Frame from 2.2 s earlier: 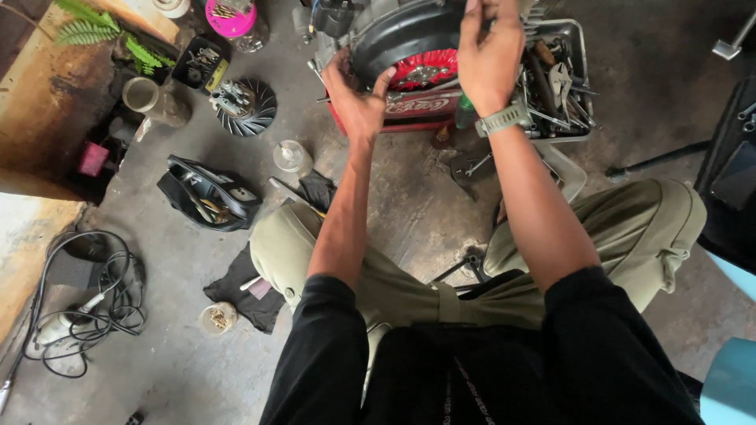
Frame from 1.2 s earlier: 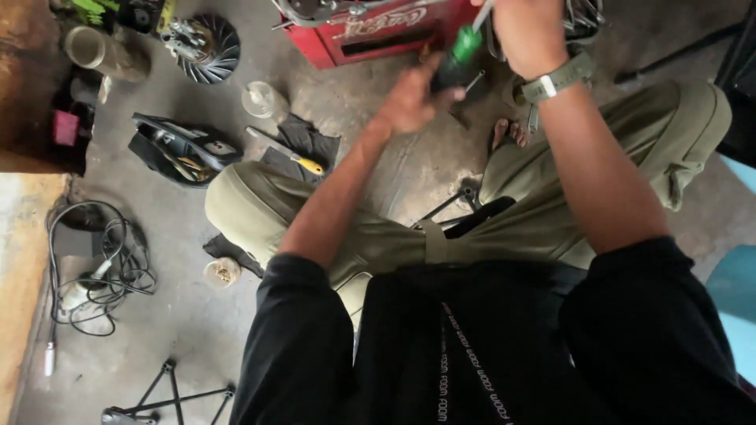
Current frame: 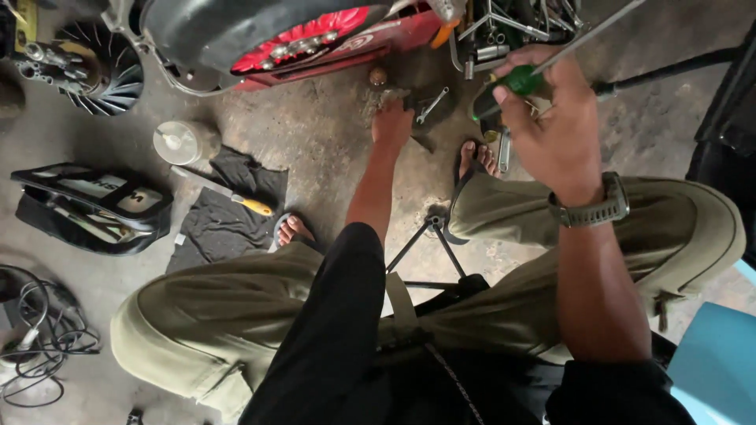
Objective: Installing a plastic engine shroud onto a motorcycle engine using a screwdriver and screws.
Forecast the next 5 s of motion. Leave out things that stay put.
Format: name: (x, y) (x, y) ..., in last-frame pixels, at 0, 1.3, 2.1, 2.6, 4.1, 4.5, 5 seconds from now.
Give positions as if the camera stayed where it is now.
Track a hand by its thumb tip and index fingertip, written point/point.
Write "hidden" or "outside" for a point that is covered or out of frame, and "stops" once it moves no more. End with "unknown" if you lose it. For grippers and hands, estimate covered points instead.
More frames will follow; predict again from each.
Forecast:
green-handled screwdriver: (523, 79) (425, 206) (355, 244) (272, 204) (267, 185) (268, 181) (266, 193)
small metal screw: hidden (303, 159) (260, 208) (206, 106) hidden hidden hidden
left hand: (405, 122)/(406, 119) (300, 167)/(300, 153) (253, 210)/(259, 199) (212, 118)/(217, 106) (209, 127)/(189, 84) (209, 117)/(187, 79) (213, 112)/(187, 76)
right hand: (501, 86)/(514, 62) (414, 221)/(415, 197) (345, 258)/(313, 213) (268, 220)/(259, 198) (270, 186)/(254, 165) (273, 180)/(255, 163) (263, 186)/(253, 184)

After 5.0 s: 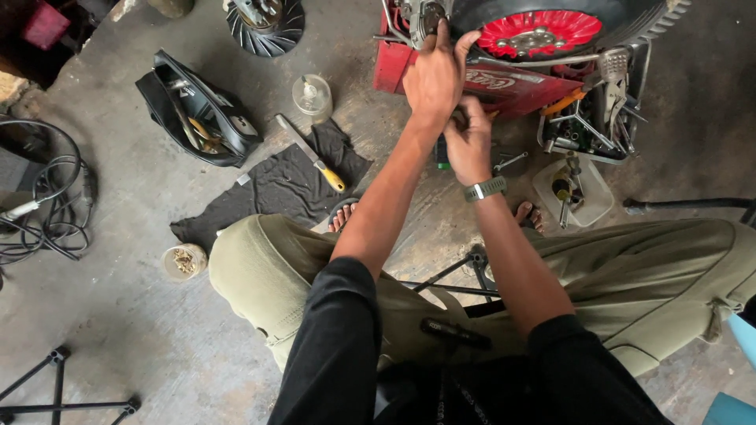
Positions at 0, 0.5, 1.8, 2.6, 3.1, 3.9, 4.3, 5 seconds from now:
green-handled screwdriver: (449, 125) (443, 130) (440, 112) stops
left hand: (477, 38)/(441, 19) (476, 38)/(442, 30) (477, 34)/(431, 74) (479, 37)/(431, 70) (477, 38)/(432, 70) (477, 38)/(435, 72) (478, 36)/(433, 71) (478, 34)/(439, 76)
right hand: (449, 119)/(449, 111) (440, 115)/(443, 101) (442, 115)/(439, 117) (445, 112)/(440, 119) (448, 114)/(441, 118) (460, 110)/(443, 114) (444, 117)/(439, 119) (452, 125)/(431, 133)

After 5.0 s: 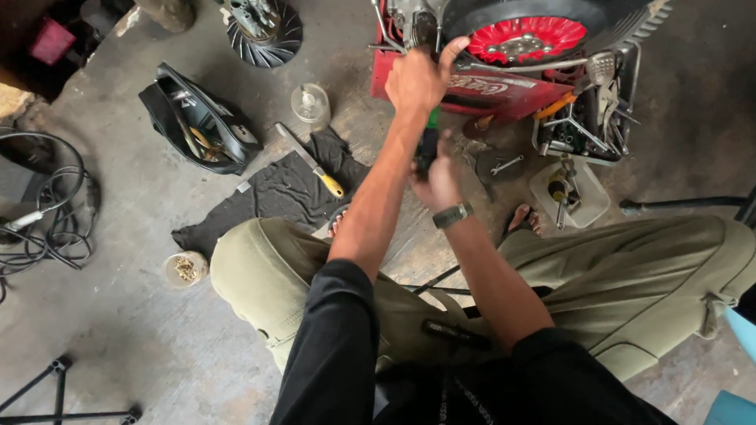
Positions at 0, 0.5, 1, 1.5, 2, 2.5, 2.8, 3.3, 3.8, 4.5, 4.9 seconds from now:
green-handled screwdriver: (432, 119) (430, 119) (433, 117) (432, 116) (429, 118) (432, 115) (433, 118) (435, 116) (434, 115) (440, 121) (527, 165)
left hand: (463, 44)/(428, 84) (463, 44)/(427, 79) (461, 45)/(429, 80) (462, 44)/(437, 81) (461, 45)/(433, 83) (461, 46)/(433, 83) (462, 44)/(436, 81) (462, 43)/(442, 77) (461, 45)/(439, 83) (466, 56)/(442, 83) (495, 135)/(500, 136)
right hand: (443, 130)/(423, 139) (420, 132)/(422, 135) (441, 127)/(421, 149) (440, 122)/(424, 140) (439, 119)/(427, 142) (434, 123)/(423, 130) (439, 120)/(429, 139) (449, 116)/(431, 147) (440, 115)/(429, 137) (447, 127)/(437, 141) (527, 180)/(530, 165)

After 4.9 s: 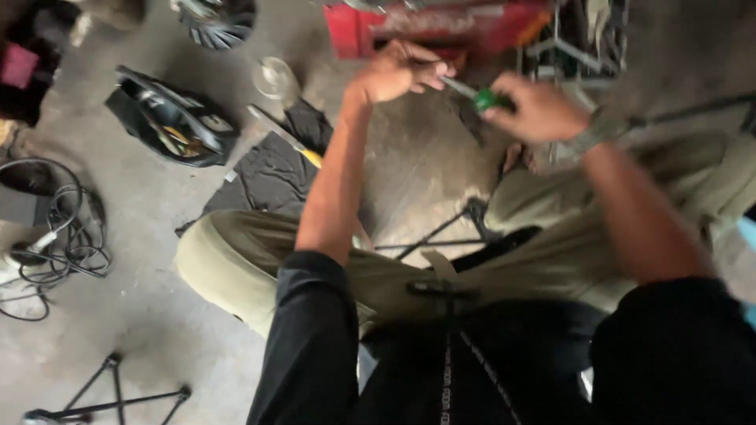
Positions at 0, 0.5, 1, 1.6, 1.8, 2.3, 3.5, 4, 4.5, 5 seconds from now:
green-handled screwdriver: (486, 99) (589, 73) (640, 53) (587, 69) (590, 75) hidden (565, 117) stops
yellow and black screwdriver: (546, 119) (546, 119) (546, 119) (546, 119) (546, 119) (546, 119) (586, 57) (554, 27) (468, 55) (454, 68)
small metal screw: hidden hidden hidden hidden (486, 73) (491, 68) hidden (420, 3) outside (355, 10)
left hand: (443, 72)/(451, 73) (479, 89)/(479, 85) (481, 106)/(482, 105) (478, 94)/(475, 87) (482, 80)/(484, 76) (481, 76)/(486, 71) (485, 56)/(488, 47) (414, 13)/outside outside (354, 12)/(366, 2)
right hand: (488, 115)/(492, 99) (595, 86)/(603, 63) (644, 67)/(654, 40) (591, 79)/(599, 69) (585, 88)/(599, 68) (589, 109)/(599, 113) (612, 34)/(620, 52) (599, 61)/(619, 32) (495, 87)/(502, 55) (476, 96)/(484, 58)

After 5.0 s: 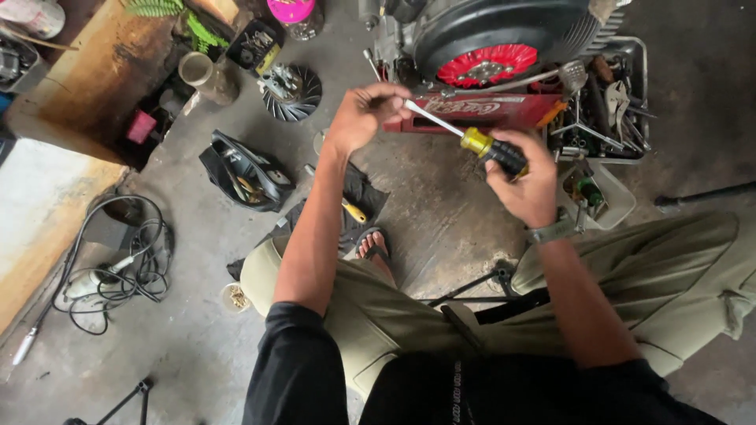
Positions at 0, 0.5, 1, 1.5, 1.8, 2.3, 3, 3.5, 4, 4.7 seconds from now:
yellow and black screwdriver: (476, 142) (447, 149) (436, 127) (432, 115) (431, 116) (435, 114) (440, 113) (441, 114) (439, 115) (430, 115)
small metal screw: (403, 100) (416, 80) (424, 40) (423, 27) (424, 25) stops
left hand: (402, 102)/(411, 95) (417, 80)/(416, 79) (423, 49)/(429, 49) (421, 34)/(427, 39) (423, 34)/(420, 42) (421, 32)/(421, 40) (420, 34)/(417, 48) (437, 57)/(422, 32) (449, 62)/(414, 28) (447, 60)/(415, 32)
right hand: (492, 162)/(497, 135) (450, 174)/(457, 151) (434, 154)/(446, 133) (430, 142)/(441, 123) (430, 140)/(438, 125) (436, 139)/(442, 122) (440, 139)/(447, 120) (443, 138)/(448, 120) (441, 139)/(448, 120) (423, 138)/(433, 127)

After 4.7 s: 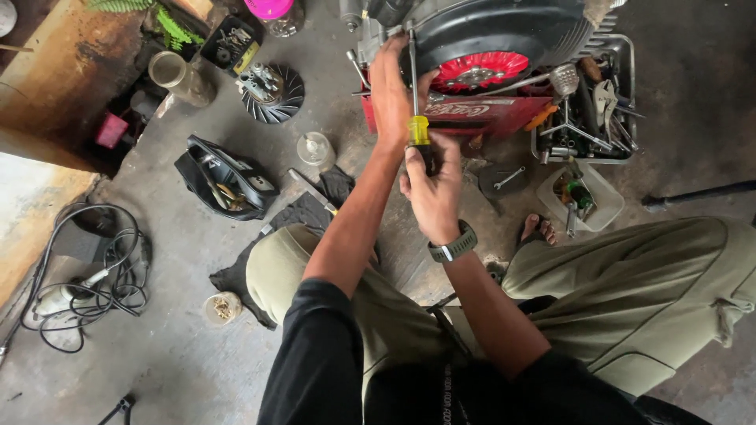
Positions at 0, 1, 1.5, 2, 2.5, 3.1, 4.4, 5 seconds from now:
left hand: (435, 67)/(400, 38) (439, 69)/(402, 37) (405, 54)/(408, 42) (405, 48)/(403, 33) (405, 48)/(409, 47) (411, 57)/(417, 52) (427, 68)/(424, 83) (424, 76)/(425, 82)
right hand: (410, 152)/(421, 140) (417, 151)/(429, 135) (418, 150)/(432, 135) (429, 141)/(422, 143) (436, 135)/(415, 140) (425, 138)/(425, 148) (414, 147)/(407, 148) (416, 150)/(417, 155)

